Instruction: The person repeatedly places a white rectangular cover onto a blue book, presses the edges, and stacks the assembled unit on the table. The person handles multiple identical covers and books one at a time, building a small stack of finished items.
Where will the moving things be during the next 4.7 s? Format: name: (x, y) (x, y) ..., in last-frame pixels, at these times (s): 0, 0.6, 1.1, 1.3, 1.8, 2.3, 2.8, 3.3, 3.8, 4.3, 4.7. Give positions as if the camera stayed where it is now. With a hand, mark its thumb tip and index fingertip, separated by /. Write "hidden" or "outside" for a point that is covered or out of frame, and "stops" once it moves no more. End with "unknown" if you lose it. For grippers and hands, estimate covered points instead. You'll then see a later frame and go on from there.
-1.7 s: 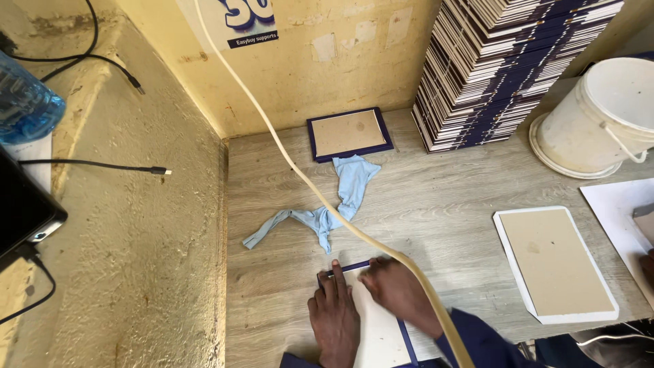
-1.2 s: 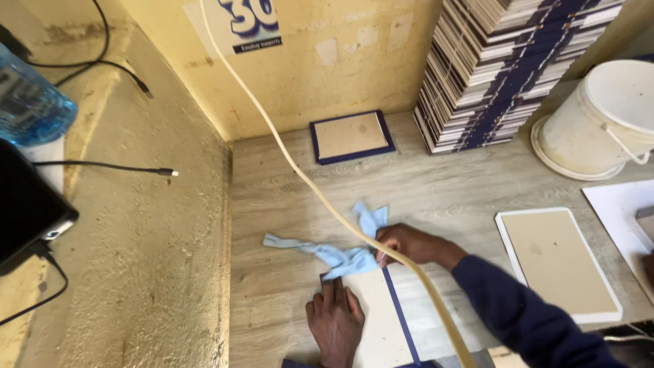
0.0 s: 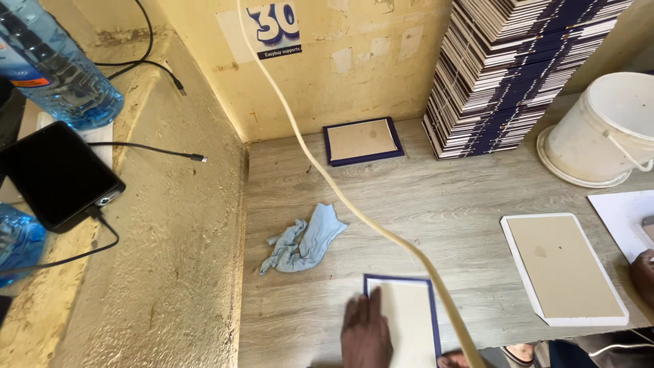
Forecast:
light blue cloth: (307, 245) (307, 245) (307, 245) (307, 245) (307, 245) (307, 245) (307, 245) (307, 245) (307, 245) (313, 226) (317, 219)
navy paper-wrapped cover board: (402, 325) (382, 149) (371, 150) (366, 148) (366, 146) stops
navy paper-wrapped cover board: (563, 268) (563, 268) (563, 268) (563, 268) (563, 268) (563, 268) (563, 268) (555, 275) (568, 278) (541, 298) (442, 293)
left hand: (384, 322)/(377, 294) (332, 191)/(323, 191) (344, 176)/(335, 174) (345, 176)/(338, 177) (337, 182)/(335, 177) (344, 169)/(334, 159) (551, 323)/(554, 309) (549, 347)/(547, 349) (571, 337)/(569, 343) (314, 237)/(311, 228) (329, 231)/(334, 230)

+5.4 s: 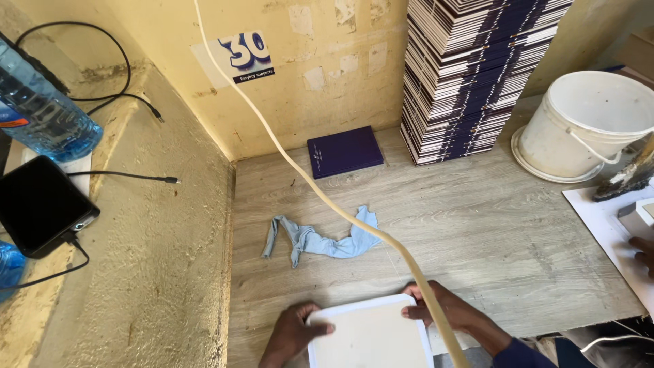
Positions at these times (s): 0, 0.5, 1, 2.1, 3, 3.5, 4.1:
light blue cloth: (325, 243) (325, 243) (325, 243) (345, 240) (296, 231) stops
navy paper-wrapped cover board: (370, 337) (372, 306) (366, 305) (370, 300) (352, 302) (378, 319) (360, 299)
left hand: (334, 334)/(323, 330) (339, 288)/(332, 276) (350, 293)/(342, 277) (349, 291)/(346, 274) (380, 321)/(368, 340) (354, 359)/(356, 322) (323, 284)/(313, 288)
right hand: (402, 314)/(404, 297) (352, 302)/(362, 264) (354, 292)/(356, 293) (384, 264)/(388, 266) (317, 262)/(313, 235) (379, 316)/(352, 257) (382, 270)/(416, 262)

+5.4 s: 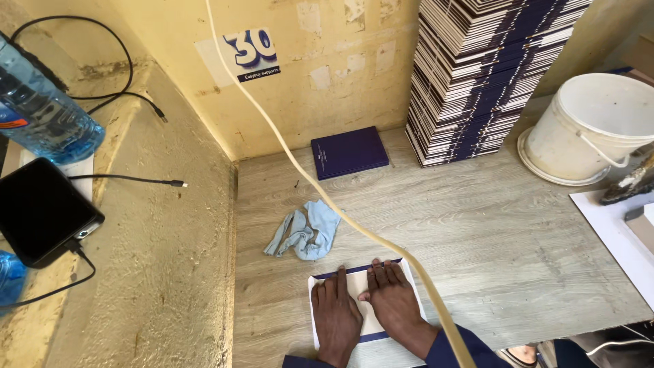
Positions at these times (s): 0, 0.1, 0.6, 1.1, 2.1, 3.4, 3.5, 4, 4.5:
light blue cloth: (310, 231) (310, 231) (313, 238) (328, 256) (291, 237) stops
navy paper-wrapped cover board: (366, 303) (364, 303) (369, 306) (369, 308) (392, 343) (373, 330) (377, 328) (381, 327) (385, 327)
right hand: (363, 301)/(371, 273) (362, 304)/(370, 273) (333, 265)/(327, 270) (359, 285)/(359, 289) (385, 292)/(386, 293) (391, 280)/(389, 284) (392, 277)/(395, 288) (399, 271)/(401, 278) (410, 270)/(409, 261)

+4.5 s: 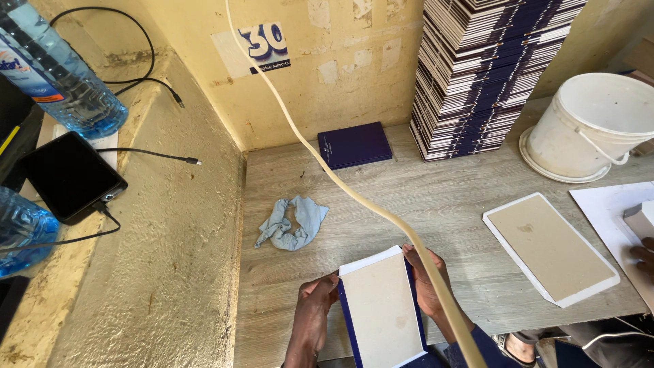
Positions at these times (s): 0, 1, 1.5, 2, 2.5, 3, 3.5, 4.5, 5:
light blue cloth: (294, 224) (294, 224) (294, 224) (335, 241) (339, 243) (317, 232) stops
navy paper-wrapped cover board: (381, 310) (376, 306) (375, 314) (376, 312) (375, 317) (381, 326) (387, 334) (368, 317) (372, 313)
left hand: (337, 284)/(344, 291) (332, 275)/(340, 266) (355, 290)/(352, 274) (354, 291)/(354, 277) (364, 295)/(362, 284) unknown
right hand: (408, 259)/(408, 250) (365, 270)/(374, 258) (332, 250)/(313, 247) (373, 271)/(377, 274) (379, 268)/(381, 273) (326, 305)/(314, 294) (386, 312)/(389, 303) (380, 270)/(374, 266) (386, 262)/(388, 269)

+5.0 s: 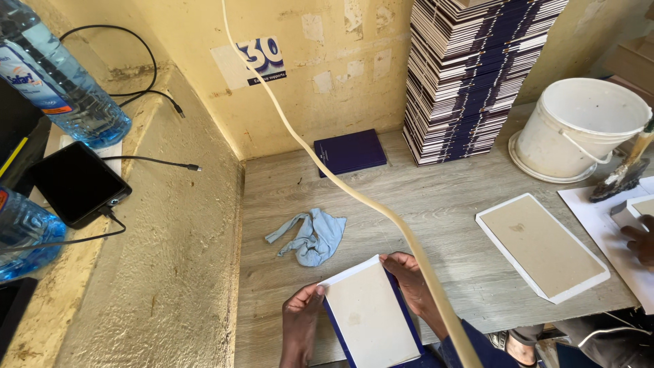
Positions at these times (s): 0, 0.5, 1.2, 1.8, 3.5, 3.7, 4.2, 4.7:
navy paper-wrapped cover board: (370, 315) (374, 309) (365, 310) (368, 317) (366, 322) (377, 314) (381, 314) (361, 172)
left hand: (324, 292)/(330, 288) (324, 285)/(330, 276) (325, 276)/(331, 275) (350, 294)/(340, 278) (334, 303)/(335, 295) (339, 302)/(330, 287) (337, 303)/(337, 287) (343, 303)/(341, 294)
right hand: (383, 265)/(385, 272) (393, 258)/(397, 266) (358, 286)/(364, 263) (331, 266)/(329, 267) (401, 351)/(389, 346) (412, 338)/(405, 330) (422, 336)/(434, 346) (373, 185)/(378, 183)

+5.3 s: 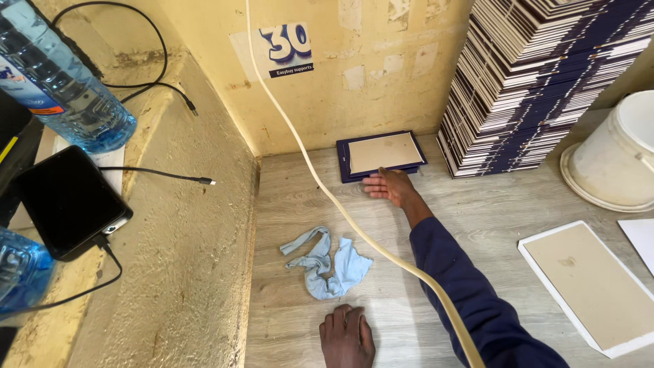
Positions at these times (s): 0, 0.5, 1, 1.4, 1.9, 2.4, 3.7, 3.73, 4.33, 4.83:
light blue cloth: (331, 266) (331, 266) (331, 266) (331, 266) (331, 266) (331, 266) (385, 258) (379, 257) (322, 258) (316, 252)
navy paper-wrapped cover board: (591, 288) (584, 275) (597, 278) (444, 359) (395, 332) (392, 327) (399, 336) (397, 333) (391, 335) (412, 356)
left hand: (364, 323)/(364, 314) (611, 366)/(610, 355) (602, 350)/(602, 346) (343, 317)/(380, 328) (351, 307)/(335, 303) (370, 322)/(364, 300) (361, 320)/(357, 296) (362, 320)/(357, 297) (384, 327)/(383, 322) outside
right hand: (377, 168)/(367, 182) (607, 277)/(589, 275) outside/(651, 319) (491, 351)/(487, 340) (402, 296)/(414, 278) (368, 309)/(369, 302) (410, 286)/(412, 285) (400, 287)/(404, 283) (339, 301)/(339, 303) (423, 319)/(425, 310)

